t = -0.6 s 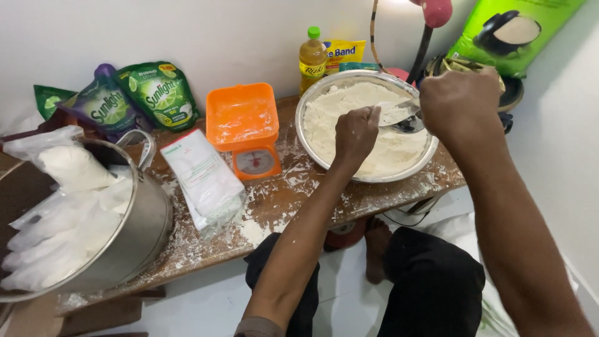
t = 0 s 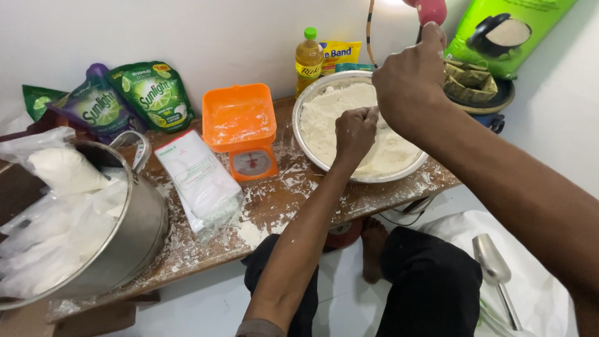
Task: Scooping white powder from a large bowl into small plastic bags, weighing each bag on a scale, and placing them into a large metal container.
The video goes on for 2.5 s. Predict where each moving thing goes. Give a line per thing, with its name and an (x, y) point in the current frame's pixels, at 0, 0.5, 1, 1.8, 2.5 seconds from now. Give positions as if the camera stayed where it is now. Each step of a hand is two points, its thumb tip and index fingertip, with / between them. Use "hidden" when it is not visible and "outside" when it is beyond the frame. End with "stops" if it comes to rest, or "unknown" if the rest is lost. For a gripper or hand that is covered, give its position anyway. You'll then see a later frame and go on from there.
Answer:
metal scoop: (421, 109) (434, 98) (405, 137) (376, 151) (377, 151)
small clear plastic bag: (380, 124) (375, 112) (363, 109) (369, 115) (372, 118)
left hand: (375, 107)/(371, 133) (363, 98)/(363, 123) (352, 91)/(359, 100) (360, 96)/(364, 103) (364, 99)/(369, 103)
right hand: (404, 88)/(400, 92) (484, 79)/(475, 69) (438, 141)/(442, 145) (401, 154)/(398, 161) (398, 160)/(398, 161)

